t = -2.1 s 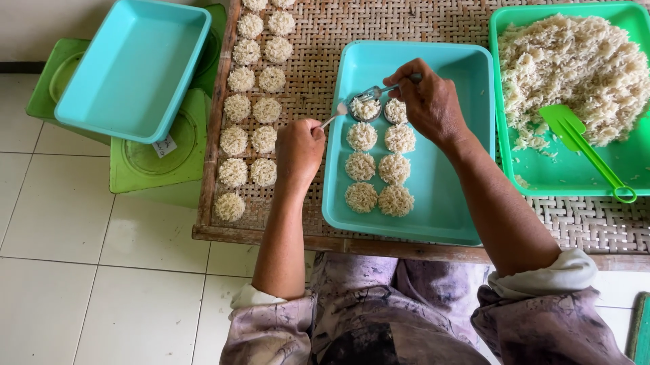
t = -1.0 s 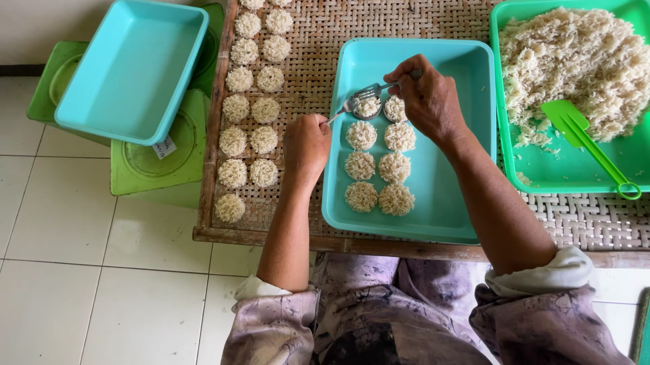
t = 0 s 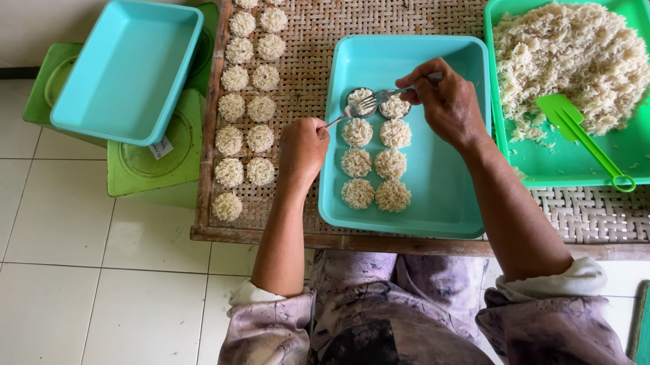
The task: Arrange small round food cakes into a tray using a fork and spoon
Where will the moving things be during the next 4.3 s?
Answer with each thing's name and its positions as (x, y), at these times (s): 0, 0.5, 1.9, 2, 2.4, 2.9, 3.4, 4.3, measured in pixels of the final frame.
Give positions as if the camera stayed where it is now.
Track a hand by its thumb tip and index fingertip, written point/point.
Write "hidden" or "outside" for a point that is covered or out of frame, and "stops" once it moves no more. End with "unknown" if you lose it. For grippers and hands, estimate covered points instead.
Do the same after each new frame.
large metal fork: (398, 91) (399, 93) (379, 94) (393, 87) (409, 79) (404, 85) (393, 86) (399, 89)
small metal fork: (337, 120) (335, 122) (324, 117) (328, 119) (337, 120) (337, 120) (335, 118) (341, 116)
left hand: (325, 132)/(327, 128) (323, 133)/(324, 131) (314, 131)/(314, 125) (317, 132)/(317, 127) (324, 132)/(325, 127) (326, 131)/(326, 127) (324, 131)/(323, 127) (330, 128)/(332, 126)
right hand: (420, 81)/(411, 83) (422, 83)/(413, 86) (398, 84)/(391, 85) (412, 77)/(406, 75) (431, 72)/(425, 71) (422, 77)/(415, 78) (414, 78)/(406, 78) (421, 80)/(413, 79)

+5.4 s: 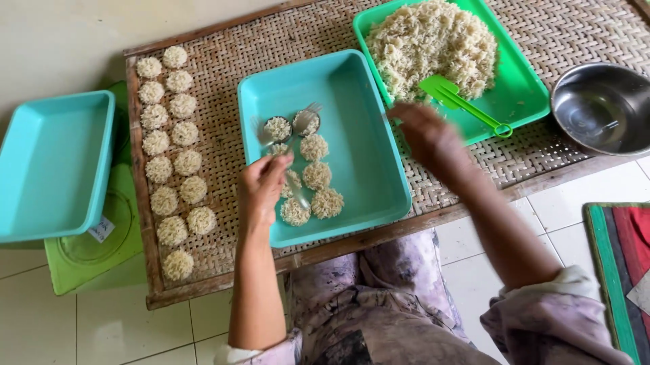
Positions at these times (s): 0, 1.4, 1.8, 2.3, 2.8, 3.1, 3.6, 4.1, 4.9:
large metal fork: (276, 165) (260, 170) (263, 159) stops
small metal fork: (287, 140) (274, 154) (275, 146) (275, 147) (272, 145) (275, 146) stops
green plastic spatula: (463, 104) (437, 103) (439, 94) (465, 88) (474, 138) (458, 105) (450, 99) (470, 98) (436, 86)
left hand: (289, 154)/(290, 159) (266, 171)/(268, 170) (267, 158)/(269, 159) (269, 159)/(271, 159) (265, 161)/(269, 160) stops
right hand: (411, 122)/(401, 117) (438, 111)/(429, 99) (453, 111)/(441, 94) (479, 100)/(475, 81) (493, 144)/(488, 133) (465, 117)/(462, 99) (451, 111)/(449, 94) (485, 114)/(482, 96) (439, 99)/(441, 81)

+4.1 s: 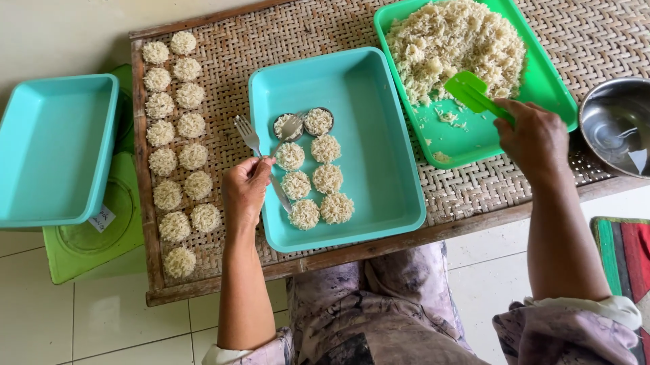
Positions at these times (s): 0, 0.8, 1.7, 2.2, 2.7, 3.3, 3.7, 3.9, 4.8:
large metal fork: (263, 162) (265, 163) (249, 164) (269, 157) (261, 168) (265, 167) stops
small metal fork: (278, 148) (280, 149) (263, 147) (283, 144) (273, 155) (274, 157) (280, 149) stops
green plastic spatula: (487, 104) (452, 89) (396, 110) (347, 121) (348, 122) (346, 132) (500, 76) (496, 82) (467, 84)
left hand: (271, 162)/(274, 162) (270, 162)/(271, 162) (253, 161)/(257, 165) (271, 156)/(272, 159) (263, 168)/(263, 167) (271, 167)/(273, 171) (273, 163)/(272, 162) (277, 161)/(272, 159) (272, 163)/(267, 160)
right hand: (501, 121)/(499, 102) (454, 103)/(457, 84) (411, 130)/(402, 106) (375, 123)/(356, 119) (373, 128)/(355, 121) (365, 137)/(349, 130) (511, 93)/(506, 70) (504, 97)/(501, 75) (466, 105)/(470, 82)

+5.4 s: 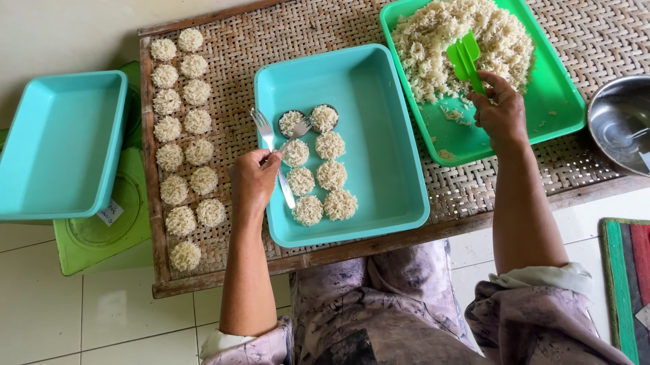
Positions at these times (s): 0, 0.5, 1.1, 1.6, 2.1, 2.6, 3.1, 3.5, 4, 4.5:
large metal fork: (273, 156) (261, 154) (243, 157) (237, 155) (253, 155) (245, 156) (250, 154) (255, 149) (332, 98) (322, 121)
small metal fork: (286, 144) (275, 141) (256, 142) (248, 140) (265, 143) (256, 142) (263, 138) (270, 131) (260, 137) (259, 137)
green plastic spatula: (475, 79) (485, 74) (449, 85) (329, 120) (317, 118) (337, 109) (488, 108) stops
left hand: (274, 157)/(275, 157) (267, 154)/(266, 155) (247, 156)/(252, 166) (237, 154)/(240, 154) (254, 156)/(256, 157) (245, 156)/(247, 157) (252, 151)/(258, 159) (258, 148)/(264, 151) (251, 152)/(252, 145) (249, 158)/(252, 146)
right hand: (475, 95)/(479, 74) (484, 94)/(488, 68) (460, 106)/(456, 79) (347, 128)/(332, 113) (343, 121)/(326, 114) (364, 116)/(345, 102) (492, 110)/(503, 85) (268, 191)/(273, 170) (372, 104)/(370, 101) (330, 120)/(333, 117)

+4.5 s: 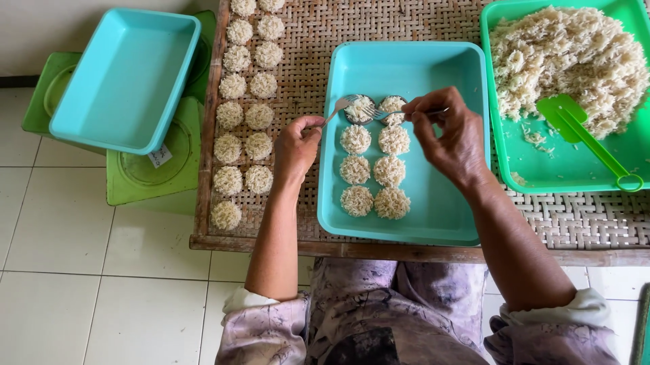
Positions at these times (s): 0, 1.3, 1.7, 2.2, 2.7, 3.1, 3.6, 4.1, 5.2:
large metal fork: (406, 112) (422, 95) (440, 94) (451, 94) (442, 96) (449, 101) (446, 99) (433, 102) (426, 100)
small metal fork: (331, 116) (362, 116) (360, 117) (363, 118) (362, 122) (362, 119) (362, 123) (353, 119) (344, 117)
left hand: (317, 134)/(321, 122) (349, 130)/(350, 117) (346, 131)/(348, 118) (348, 136)/(352, 122) (349, 137)/(353, 125) (348, 136)/(352, 123) (346, 136)/(353, 128) (339, 133)/(345, 124) (331, 130)/(334, 120)
right hand: (415, 112)/(420, 110) (447, 93)/(436, 87) (467, 94)/(457, 86) (476, 93)/(470, 86) (472, 94)/(467, 88) (477, 100)/(471, 93) (473, 97)/(464, 91) (460, 101)/(453, 98) (453, 102)/(447, 93)

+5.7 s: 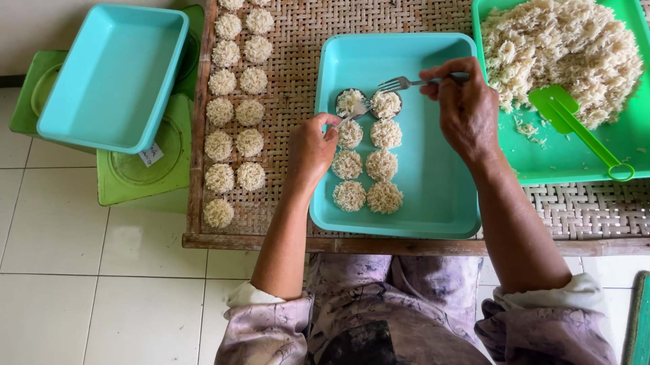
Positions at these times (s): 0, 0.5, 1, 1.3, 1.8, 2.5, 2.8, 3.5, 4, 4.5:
large metal fork: (421, 82) (429, 83) (416, 91) (426, 88) (426, 84) (418, 97) (429, 94) (375, 91) (396, 93) (392, 76)
small metal fork: (345, 120) (351, 113) (343, 108) (354, 109) (354, 113) (342, 118) (349, 119) (307, 116) (324, 119) (325, 121)
left hand: (334, 132)/(335, 122) (339, 127)/(341, 115) (332, 122)/(334, 112) (341, 123)/(344, 110) (343, 126)/(346, 114) (330, 130)/(335, 121) (338, 133)/(343, 123) (292, 134)/(298, 122) (313, 134)/(313, 123) (314, 136)/(315, 124)
right hand: (449, 82)/(441, 76) (455, 84)/(452, 78) (438, 89)/(433, 85) (453, 87)/(444, 82) (453, 85)/(444, 79) (445, 97)/(436, 92) (455, 92)/(447, 87) (399, 86)/(390, 82) (422, 84)/(416, 81) (416, 64)/(411, 64)

